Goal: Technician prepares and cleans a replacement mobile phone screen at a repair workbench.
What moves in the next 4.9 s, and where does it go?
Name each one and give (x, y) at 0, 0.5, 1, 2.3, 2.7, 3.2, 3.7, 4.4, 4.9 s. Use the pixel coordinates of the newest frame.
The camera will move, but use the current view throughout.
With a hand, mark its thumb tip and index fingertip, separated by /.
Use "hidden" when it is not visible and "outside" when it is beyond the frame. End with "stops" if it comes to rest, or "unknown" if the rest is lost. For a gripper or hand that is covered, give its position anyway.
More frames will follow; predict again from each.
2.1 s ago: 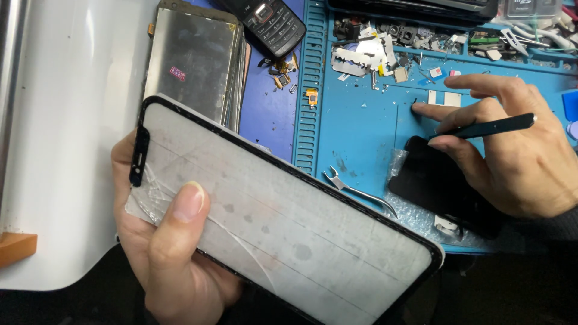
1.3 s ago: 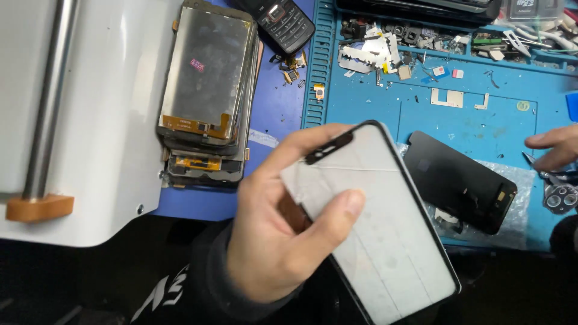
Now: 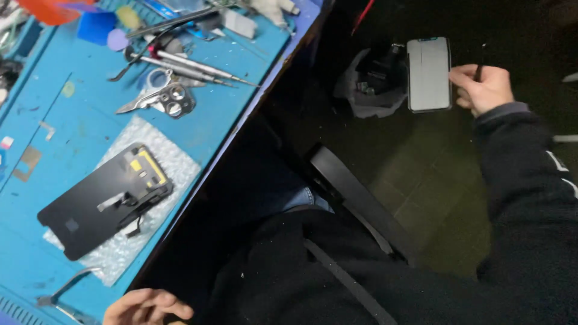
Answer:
slim dark hand tool: (479, 73) (421, 100) (355, 110) hidden hidden hidden hidden hidden hidden
silver metal nippers: (60, 298) (60, 298) (60, 298) (60, 298) (60, 298) (69, 299) (77, 313) (215, 286) outside
left hand: (147, 323)/(146, 291) (164, 297)/(166, 272) (189, 321)/(186, 285) outside/(150, 321) outside/(29, 306) outside/(50, 315) outside outside (249, 252)/(244, 253)
right hand: (454, 74)/(453, 77) (421, 102)/(419, 109) (359, 108)/(346, 107) (153, 150)/(130, 120) (187, 135)/(175, 129) (185, 144)/(177, 132) (205, 196)/(194, 196) outside outside

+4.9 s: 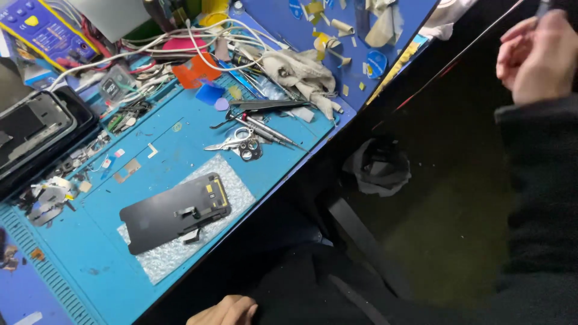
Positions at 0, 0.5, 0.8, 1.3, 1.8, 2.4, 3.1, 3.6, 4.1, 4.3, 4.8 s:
black replacement phone screen with flex cables: (175, 213) (175, 213) (175, 213) (175, 213) (175, 213) (197, 227) (213, 203) (207, 199) (214, 209) (220, 222) (204, 233)
left hand: (253, 301)/(249, 300) (259, 295)/(260, 279) outside/(233, 307) outside/(202, 320) (141, 272)/(86, 226) (154, 269)/(120, 222) (146, 289)/(79, 241) (140, 302)/(80, 279) (171, 295)/(113, 259) (169, 309)/(115, 268) (172, 294)/(140, 259)
right hand: (556, 24)/(517, 50) (378, 4)/(369, 18) (336, 67)/(331, 72) (382, 164)/(380, 162) (204, 202)/(194, 192) (211, 205)/(198, 190) (215, 183)/(212, 180) (211, 176)/(206, 182) (215, 181)/(211, 184) (217, 192)/(211, 192) (206, 207)/(196, 200)

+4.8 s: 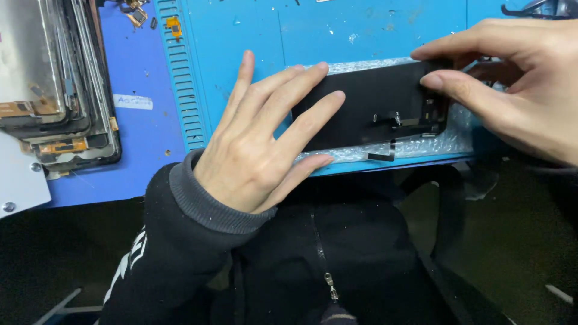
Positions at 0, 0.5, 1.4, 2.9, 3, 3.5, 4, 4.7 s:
black replacement phone screen with flex cables: (370, 106) (358, 99) (341, 77) (351, 91) (350, 90) (351, 88) stops
left hand: (325, 162)/(336, 94) (318, 154)/(333, 101) (336, 133)/(343, 111) (337, 142)/(341, 122) (334, 145)/(342, 121) (342, 139)/(356, 112) (338, 140)/(354, 109) (327, 136)/(338, 104)
right hand: (431, 84)/(420, 59) (515, 107)/(508, 89) (419, 146)/(418, 119) (420, 136)/(409, 120) (419, 134)/(407, 120) (423, 134)/(408, 119) (417, 146)/(411, 118) (421, 142)/(400, 125)

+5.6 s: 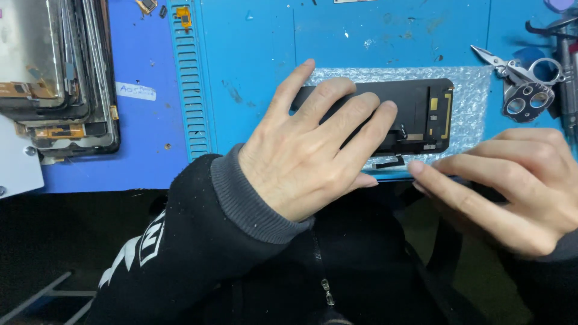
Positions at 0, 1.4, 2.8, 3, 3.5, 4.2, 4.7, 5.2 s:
black replacement phone screen with flex cables: (372, 118) (377, 116) (369, 122) (369, 122) (369, 122) (378, 128) (390, 136) (420, 131)
left hand: (366, 182)/(389, 106) (380, 184)/(401, 109) (306, 255)/(311, 227) (330, 268)/(322, 294) (330, 168)/(346, 83) (336, 171)/(361, 60) (325, 169)/(361, 83) (328, 147)/(367, 103)
right hand: (435, 190)/(410, 173) (423, 156)/(408, 144) (489, 145)/(493, 112) (494, 137)/(502, 110) (503, 136)/(519, 109) (501, 113)/(508, 75) (474, 120)/(474, 92) (529, 124)/(518, 110)

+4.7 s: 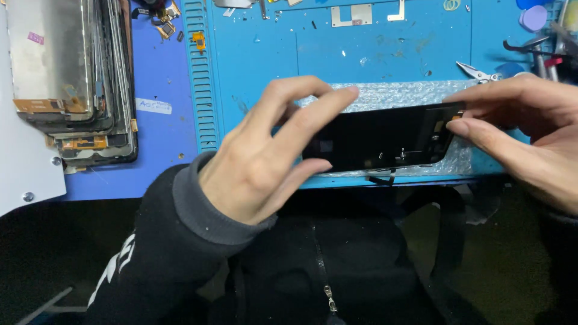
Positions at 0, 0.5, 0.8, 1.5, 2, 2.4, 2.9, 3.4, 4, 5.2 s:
black replacement phone screen with flex cables: (379, 138) (407, 134) (400, 146) (392, 138) (381, 135) (376, 131) (380, 128) (381, 126) (380, 127) (371, 126)
left hand: (320, 169)/(349, 89) (320, 144)/(350, 103) (317, 190)/(351, 159) (319, 119)/(319, 88) (326, 154)/(335, 111) (344, 196)/(351, 167) (371, 180)/(367, 165) (364, 175)/(366, 165) (355, 173)/(366, 167) (374, 255)/(393, 258)
right hand: (457, 124)/(456, 99) (511, 129)/(500, 116) (512, 166)/(536, 142) (493, 107)/(492, 80) (477, 116)/(481, 91) (496, 168)/(497, 152) (411, 178)/(411, 164) (408, 186)/(404, 167) (418, 186)/(405, 168) (416, 188)/(410, 174)

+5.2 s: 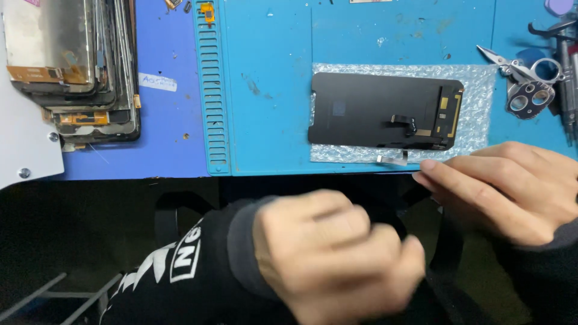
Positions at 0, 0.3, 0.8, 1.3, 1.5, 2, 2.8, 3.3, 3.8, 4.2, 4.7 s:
left hand: (385, 243)/(406, 247) (358, 175)/(367, 158) (360, 167)/(364, 152) (361, 162)/(368, 145) (368, 163)/(376, 146) (371, 164)/(374, 148) (375, 156)/(377, 146) (381, 170)/(366, 158) (374, 163)/(386, 146) (372, 163)/(380, 152) (376, 161)/(378, 147)
right hand: (427, 178)/(423, 162) (418, 175)/(416, 158) (421, 175)/(414, 153) (416, 154)/(416, 137) (419, 148)/(421, 132) (414, 146)/(423, 132) (453, 147)/(463, 125) (442, 146)/(441, 129) (439, 157)/(427, 143) (440, 171)/(413, 156) (431, 154)/(411, 146)

